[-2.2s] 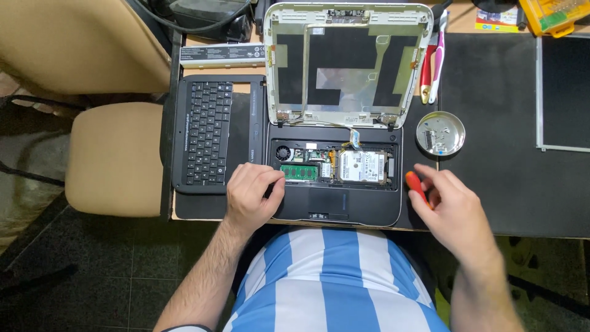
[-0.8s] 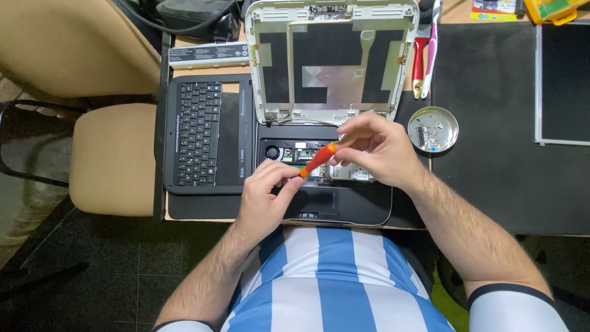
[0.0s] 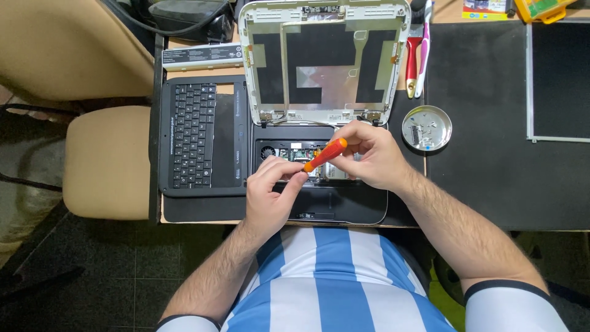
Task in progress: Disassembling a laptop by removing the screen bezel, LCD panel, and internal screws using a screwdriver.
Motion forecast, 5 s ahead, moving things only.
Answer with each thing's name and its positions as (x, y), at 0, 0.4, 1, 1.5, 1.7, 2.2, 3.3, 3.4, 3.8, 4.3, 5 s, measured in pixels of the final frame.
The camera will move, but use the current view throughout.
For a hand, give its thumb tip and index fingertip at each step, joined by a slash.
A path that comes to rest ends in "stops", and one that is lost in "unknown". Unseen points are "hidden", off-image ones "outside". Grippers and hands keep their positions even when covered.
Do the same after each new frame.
red and orange screwdriver: (321, 159) (322, 160) (314, 161) (317, 162) (338, 149) (400, 126) (386, 136) (386, 134) (389, 129) stops
left hand: (305, 172)/(307, 165) (304, 174)/(306, 167) (295, 170)/(297, 164) (297, 171)/(298, 166) (312, 172)/(312, 169) (273, 174)/(270, 173) (264, 170)/(265, 172) (264, 169)/(264, 172) (264, 169)/(263, 172) (253, 166)/(252, 171) (254, 165)/(254, 169)
right hand: (328, 158)/(329, 142) (331, 158)/(327, 144) (344, 135)/(341, 117) (341, 185)/(328, 128) (332, 155)/(331, 141) (391, 122)/(413, 106) (382, 140)/(388, 131) (393, 130)/(393, 122) (400, 118)/(395, 108) (407, 115)/(393, 100) (407, 109)/(386, 113)

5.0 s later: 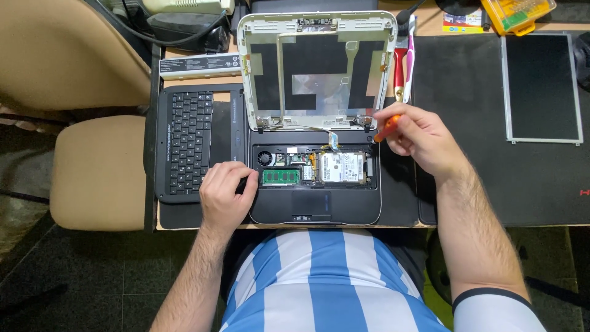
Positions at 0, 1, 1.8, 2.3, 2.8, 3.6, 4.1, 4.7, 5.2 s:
red and orange screwdriver: (385, 130) (387, 132) (381, 131) (404, 115) (436, 99) (314, 125) (254, 127) (253, 132) (252, 132)
left hand: (253, 170)/(253, 174) (254, 170)/(253, 175) (254, 170)/(253, 176) (254, 170)/(253, 176) (255, 172)/(253, 176) (261, 172)/(256, 170) (267, 176)/(257, 162) stops
right hand: (399, 114)/(379, 118) (387, 132)/(389, 119) (385, 129)/(377, 122) (429, 97)/(402, 96) (419, 105)/(422, 102) (307, 142)/(306, 96) (257, 133)/(240, 111) (253, 139)/(238, 125) (250, 136)/(235, 130)

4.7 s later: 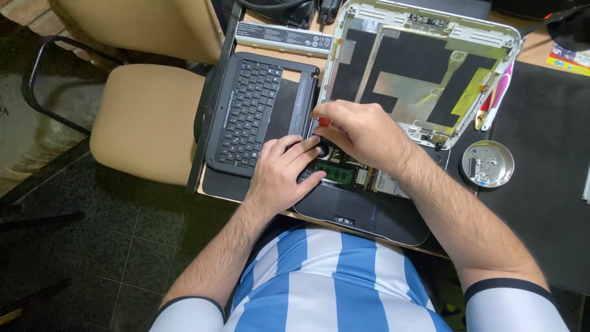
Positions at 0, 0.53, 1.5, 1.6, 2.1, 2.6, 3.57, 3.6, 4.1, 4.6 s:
red and orange screwdriver: (324, 122) (327, 122) (326, 121) (324, 122) (324, 118) (325, 120) (320, 120) (320, 120) (324, 119) (336, 115)
right hand: (320, 128)/(310, 111) (324, 126)/(310, 115) (319, 120)/(316, 104) (315, 121)/(312, 115) (325, 113)/(306, 106) (323, 115)/(319, 100) (324, 111)/(306, 109) (326, 109)/(305, 107) (314, 127)/(310, 108) (335, 112)/(326, 103)

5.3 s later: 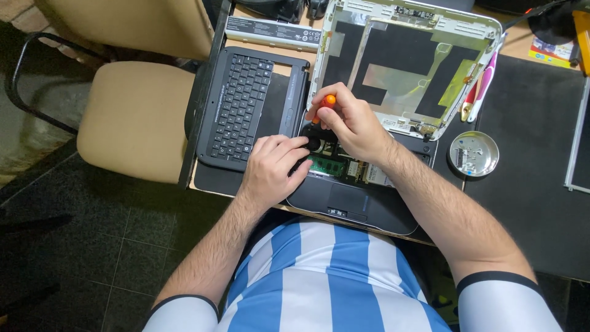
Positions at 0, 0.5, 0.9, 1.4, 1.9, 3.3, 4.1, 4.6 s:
red and orange screwdriver: (323, 110) (317, 113) (316, 116) (324, 110) (524, 126) (388, 127) (362, 138) (357, 141)
right hand: (321, 108)/(313, 101) (323, 110)/(305, 97) (326, 101)/(303, 103) (339, 92)/(317, 97) (498, 126)/(522, 121) (377, 131)/(388, 104) (358, 142)/(361, 123) (353, 140)/(351, 121)

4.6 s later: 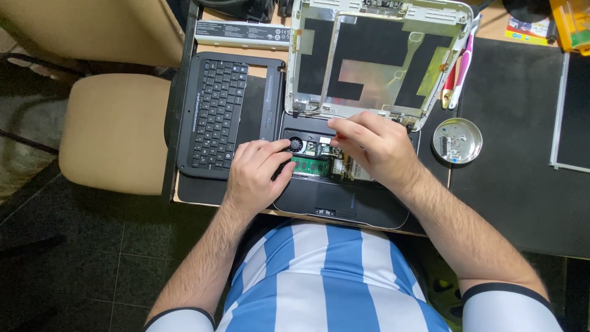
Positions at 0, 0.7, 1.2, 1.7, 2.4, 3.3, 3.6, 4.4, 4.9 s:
red and orange screwdriver: (337, 139) (339, 135) (339, 133) (347, 130) (341, 131) (349, 134) (343, 131) (345, 123) (446, 112)
right hand: (334, 138)/(329, 119) (343, 132)/(329, 114) (349, 121)/(328, 115) (342, 130)/(340, 113) (351, 117)/(328, 114) (339, 141)/(339, 121) (347, 126)/(332, 110) (347, 120)/(333, 110) (472, 92)/(451, 92)

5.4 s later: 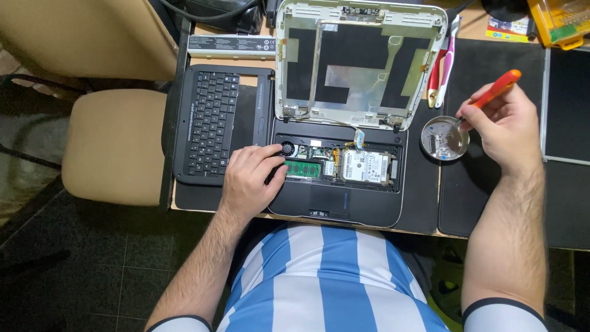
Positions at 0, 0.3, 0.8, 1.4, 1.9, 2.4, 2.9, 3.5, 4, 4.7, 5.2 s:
red and orange screwdriver: (486, 97) (487, 93) (488, 94) (351, 112) (349, 131) (349, 131) (371, 133) (369, 145) (359, 162) (352, 161) (352, 161)
left hand: (285, 165)/(283, 159) (285, 166)/(282, 159) (285, 166)/(282, 160) (331, 171)/(326, 153) (338, 179)/(331, 154) (337, 180)/(332, 158) (337, 180)/(331, 160) (337, 180)/(332, 160) (332, 176)/(330, 161) stops
right hand: (463, 108)/(473, 97) (464, 107)/(476, 97) (476, 95)/(472, 97) (342, 125)/(348, 87) (345, 138)/(346, 115) (345, 139)/(348, 115) (352, 145)/(368, 129) (357, 150)/(384, 147) (357, 164)/(353, 157) (350, 164)/(349, 158) (349, 164)/(347, 158)

